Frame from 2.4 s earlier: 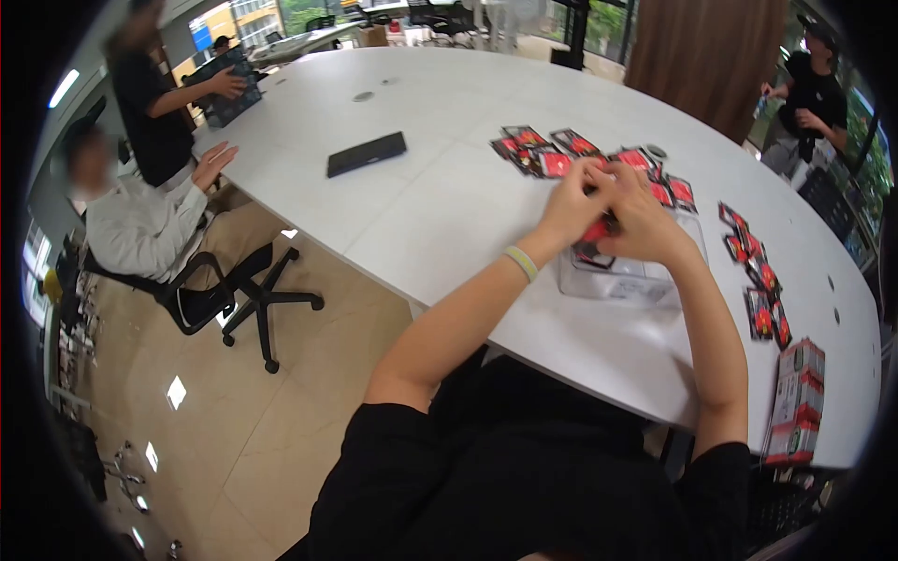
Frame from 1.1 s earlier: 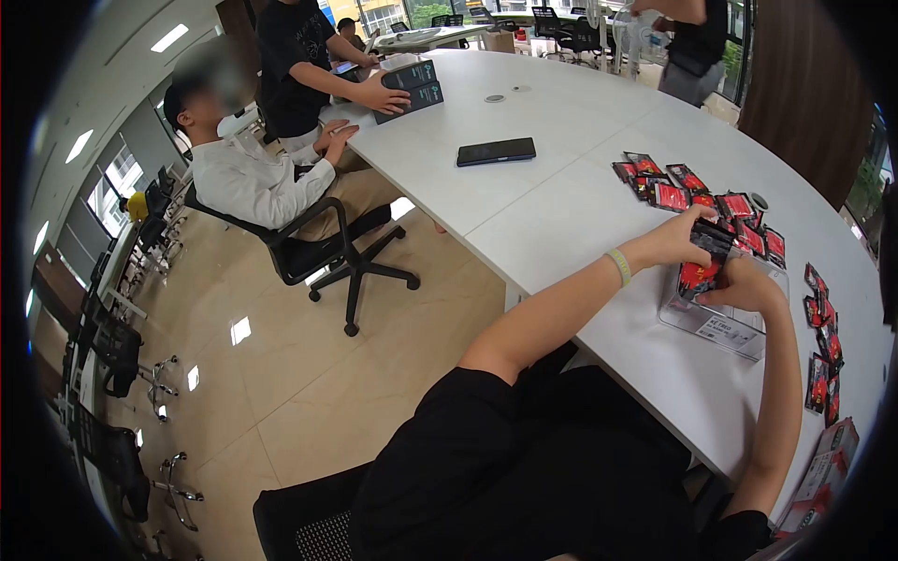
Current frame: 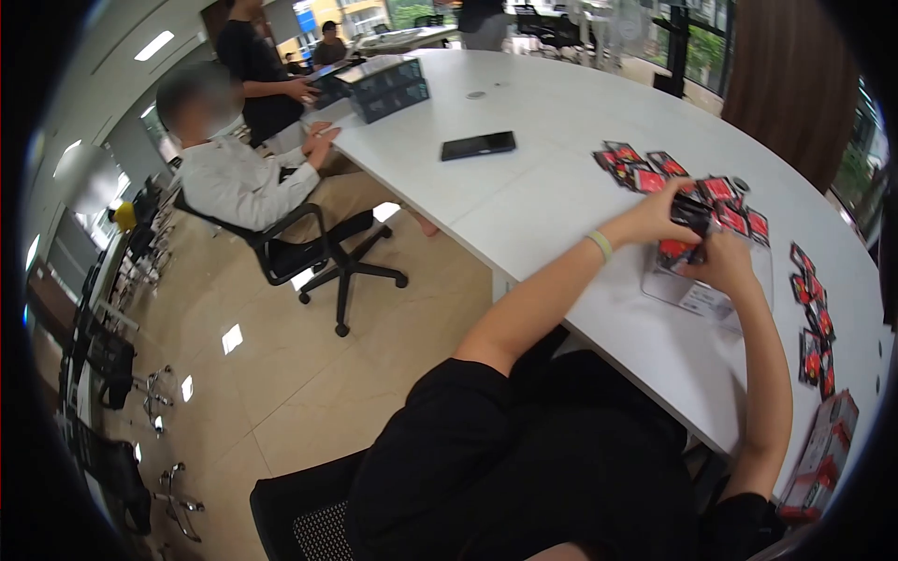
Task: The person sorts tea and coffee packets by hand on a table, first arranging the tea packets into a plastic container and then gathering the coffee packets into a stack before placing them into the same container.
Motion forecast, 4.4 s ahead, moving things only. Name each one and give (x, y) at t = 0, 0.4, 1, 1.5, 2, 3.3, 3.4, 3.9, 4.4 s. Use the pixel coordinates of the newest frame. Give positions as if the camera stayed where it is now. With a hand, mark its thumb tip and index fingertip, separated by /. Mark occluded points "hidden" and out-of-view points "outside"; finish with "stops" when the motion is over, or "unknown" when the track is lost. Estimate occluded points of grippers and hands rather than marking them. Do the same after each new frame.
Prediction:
stack of red and black coffee packets: (682, 234) (682, 240) (684, 270) stops
stack of red and black coffee packets: hidden hidden hidden hidden (698, 167) (695, 173) (696, 172) (686, 155) (715, 135)
red and black coffee packet: (648, 181) (648, 181) (648, 181) (658, 193) (680, 229) stops
loose bunch of red and black coffee packets: (812, 320) (812, 320) (812, 320) (806, 291) (764, 228) (759, 248) (761, 244) (757, 209) (757, 209)
left hand: (696, 241)/(692, 184) (690, 250)/(693, 194) (645, 169)/(621, 136) (661, 165)/(652, 154) (696, 197)/(690, 185) (697, 170)/(668, 164) (701, 177)/(673, 167) (686, 167)/(674, 158) (715, 146)/(709, 136)
right hand: (683, 277)/(706, 260) (731, 241)/(735, 238) (785, 239)/(796, 238) (819, 279)/(821, 281) (755, 217)/(750, 217) (776, 267)/(786, 255) (778, 261)/(789, 252) (727, 196)/(741, 193) (749, 189)/(747, 184)

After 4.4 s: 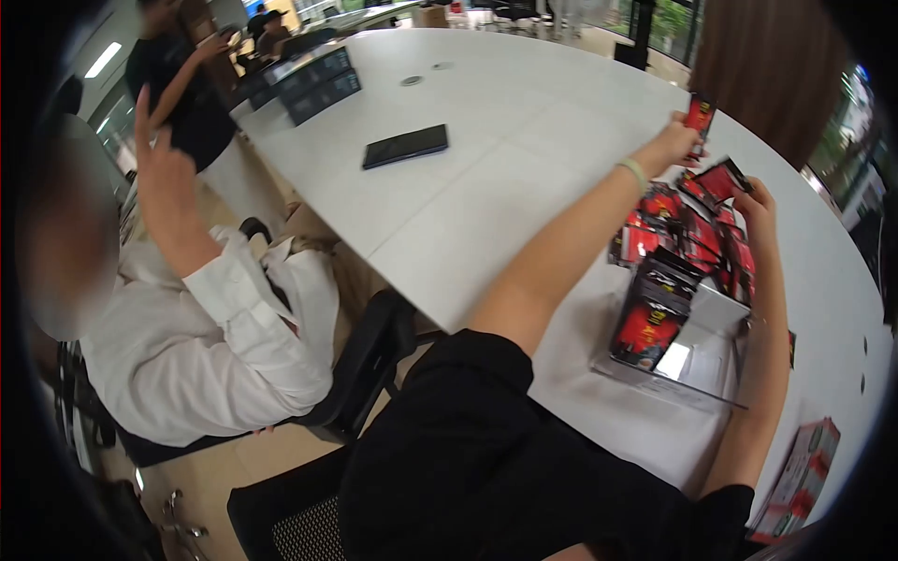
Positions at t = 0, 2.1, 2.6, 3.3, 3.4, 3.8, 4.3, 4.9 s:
stack of red and black coffee packets: (697, 123) (668, 149) (678, 151) (645, 139) (643, 138) (657, 148) (689, 173) (693, 170)
red and black coffee packet: (718, 181) (723, 152) hidden hidden hidden hidden hidden hidden
red and black coffee packet: hidden hidden hidden (703, 193) (703, 193) (701, 194) (726, 206) (726, 196)
left hand: (698, 138)/(690, 124) (677, 157)/(678, 153) (689, 146)/(694, 157) (640, 110)/(658, 133) (631, 107)/(656, 132) (655, 118)/(670, 140) (709, 192)/(692, 176) (711, 179)/(703, 174)
right hand: (737, 191)/(735, 184) (722, 188)/(728, 160) (699, 217)/(691, 185) (703, 216)/(705, 215) (702, 215)/(705, 217) (714, 214)/(711, 208) (749, 204)/(743, 198) (747, 195)/(741, 188)

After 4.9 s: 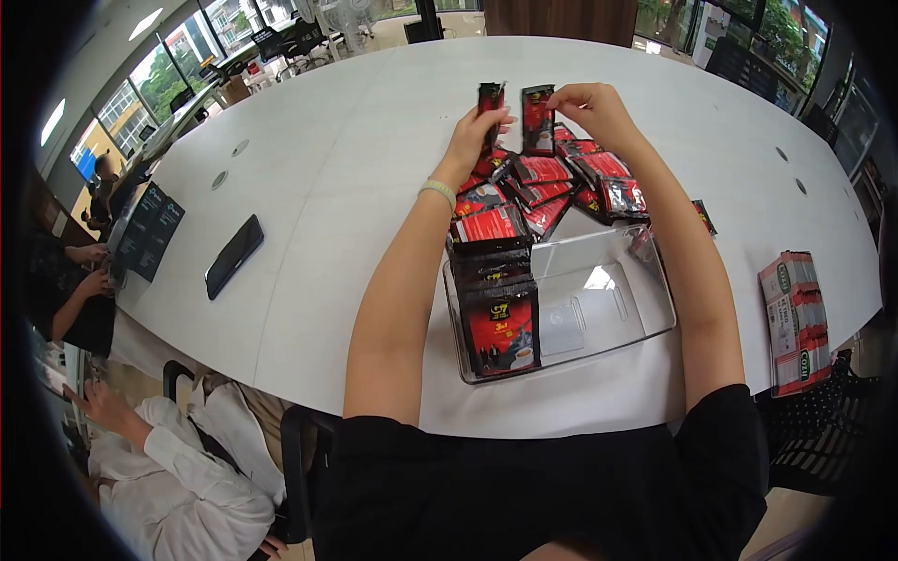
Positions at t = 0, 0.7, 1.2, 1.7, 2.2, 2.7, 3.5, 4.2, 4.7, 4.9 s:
stack of red and black coffee packets: (498, 307) (498, 307) (498, 307) (498, 307) (498, 307) (498, 307) (498, 307) (498, 307) (479, 288) (479, 287)
stack of red and black coffee packets: (490, 115) (518, 118) (481, 118) (497, 102) (526, 99) (538, 92) (581, 120) (611, 242) (506, 345) (503, 354)
left hand: (510, 114)/(505, 112) (516, 95)/(533, 101) (480, 86)/(488, 105) (490, 76)/(518, 88) (537, 89)/(549, 86) (575, 107)/(569, 86) (554, 202)/(591, 63) (483, 325)/(510, 181) (474, 305)/(501, 251) (481, 311)/(505, 266)
right hand: (560, 105)/(549, 103) (550, 104)/(548, 97) (561, 147)/(567, 136) (520, 129)/(510, 98) (527, 146)/(523, 63) (527, 146)/(551, 44) (596, 166)/(568, 103) (646, 270)/(623, 213) (539, 358)/(524, 324) (540, 365)/(523, 333)

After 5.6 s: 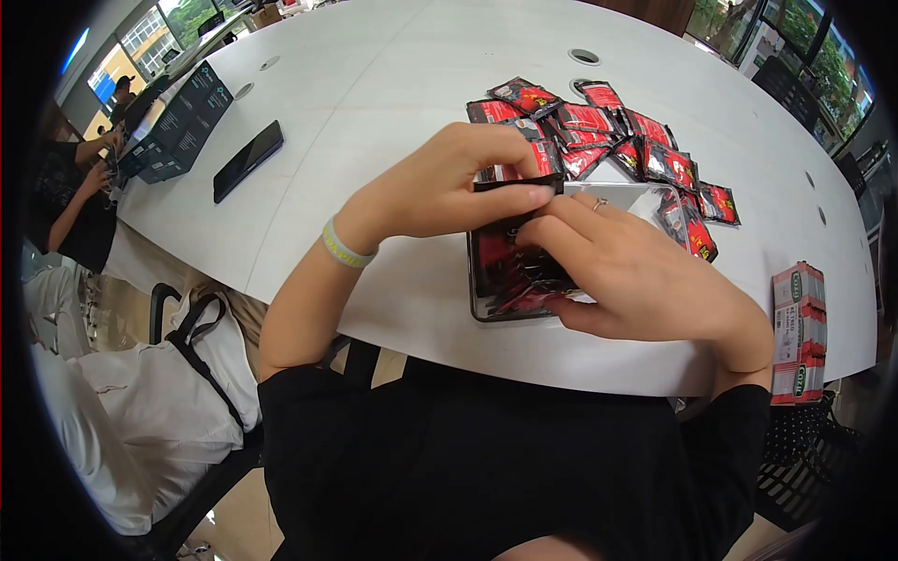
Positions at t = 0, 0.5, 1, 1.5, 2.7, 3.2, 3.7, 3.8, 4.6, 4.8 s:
stack of red and black coffee packets: (522, 280) (510, 286) (519, 283) (512, 277) (513, 276) (504, 275) (500, 275) (497, 277) stops
left hand: (530, 206)/(523, 192) (527, 149)/(502, 187) (501, 114)/(544, 151) (447, 92)/(524, 148) (446, 74)/(507, 126) (460, 81)/(522, 135) (463, 81)/(523, 137) (462, 82)/(523, 137) (467, 81)/(528, 141) (468, 82)/(528, 142)
right hand: (572, 295)/(543, 246) (539, 335)/(514, 258) (616, 321)/(631, 225) (567, 339)/(561, 268) (579, 350)/(584, 260) (583, 318)/(592, 277) (589, 299)/(564, 300) (587, 302)/(556, 303) (559, 255)/(565, 244) (556, 264)/(566, 256)

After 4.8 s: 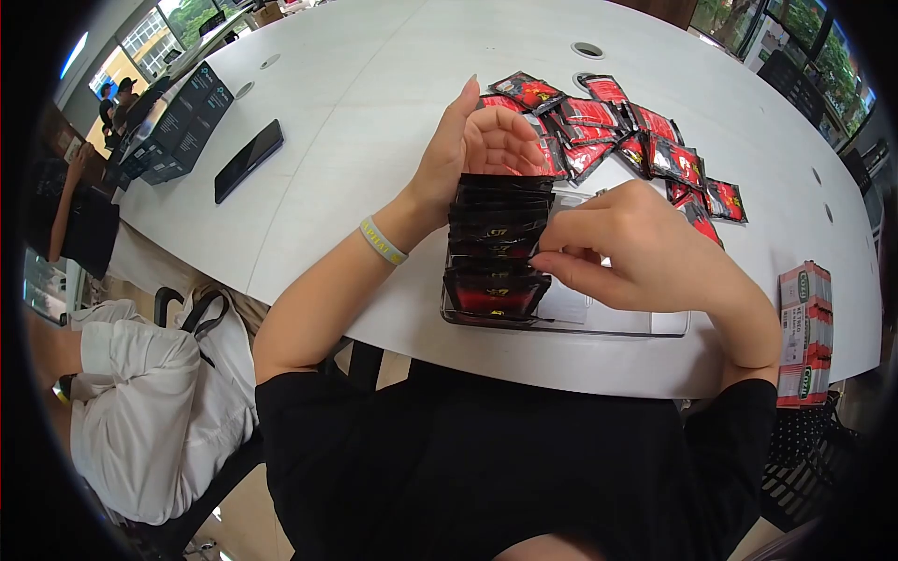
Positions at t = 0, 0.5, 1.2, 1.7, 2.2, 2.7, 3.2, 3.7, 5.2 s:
stack of red and black coffee packets: hidden hidden hidden hidden hidden hidden hidden (506, 124) (510, 104)
left hand: (465, 78)/(529, 139) (465, 76)/(530, 138) (466, 77)/(529, 139) (467, 75)/(528, 138) (468, 76)/(529, 139) (470, 75)/(530, 140) (476, 80)/(534, 141) (508, 157)/(473, 117) (483, 109)/(489, 89)
right hand: (557, 265)/(567, 257) (546, 232)/(568, 230) (541, 242)/(559, 224) (551, 213)/(567, 212) (547, 217)/(543, 210) (539, 230)/(529, 206) (542, 225)/(533, 205) (578, 117)/(579, 106) (535, 120)/(536, 82)

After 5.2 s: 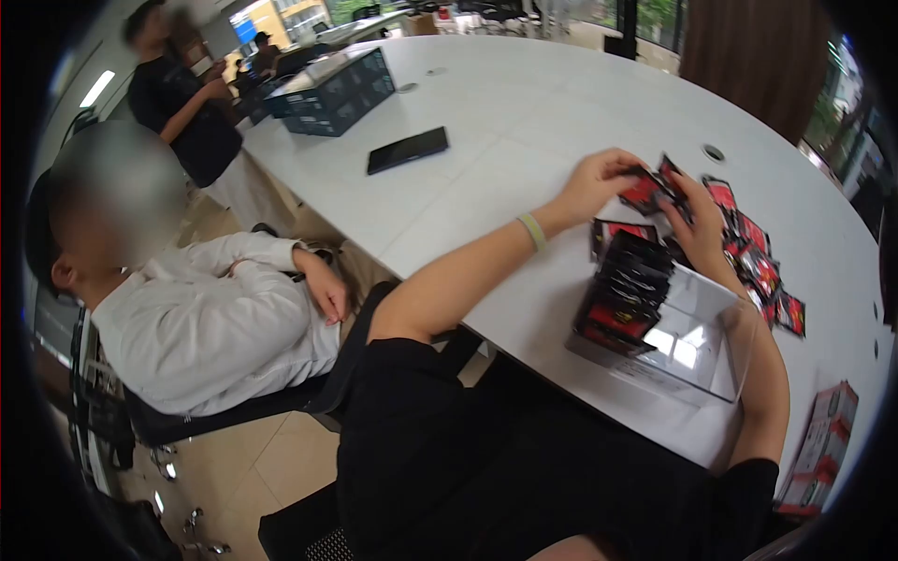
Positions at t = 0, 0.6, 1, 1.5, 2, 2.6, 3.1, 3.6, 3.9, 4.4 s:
stack of red and black coffee packets: (654, 187) (645, 185) (632, 189) (596, 166) (620, 196) (629, 191) (634, 205) (654, 212) (773, 178) (699, 313)
red and black coffee packet: (623, 236) (623, 236) (623, 236) (636, 224) (662, 194) hidden hidden hidden hidden hidden
left hand: (635, 184)/(643, 169) (637, 180)/(617, 139) (638, 189)/(631, 179) (597, 157)/(592, 142) (620, 183)/(623, 178) (653, 221)/(622, 142) (649, 231)/(650, 188) (649, 203)/(652, 158) (627, 152)/(663, 170) (661, 197)/(691, 273)
right hand: (667, 205)/(676, 175) (675, 204)/(677, 172) (645, 221)/(671, 169) (640, 246)/(646, 197) (663, 209)/(675, 190) (644, 246)/(634, 208) (638, 248)/(648, 195) (660, 248)/(655, 225) (753, 215)/(756, 184) (689, 336)/(700, 300)

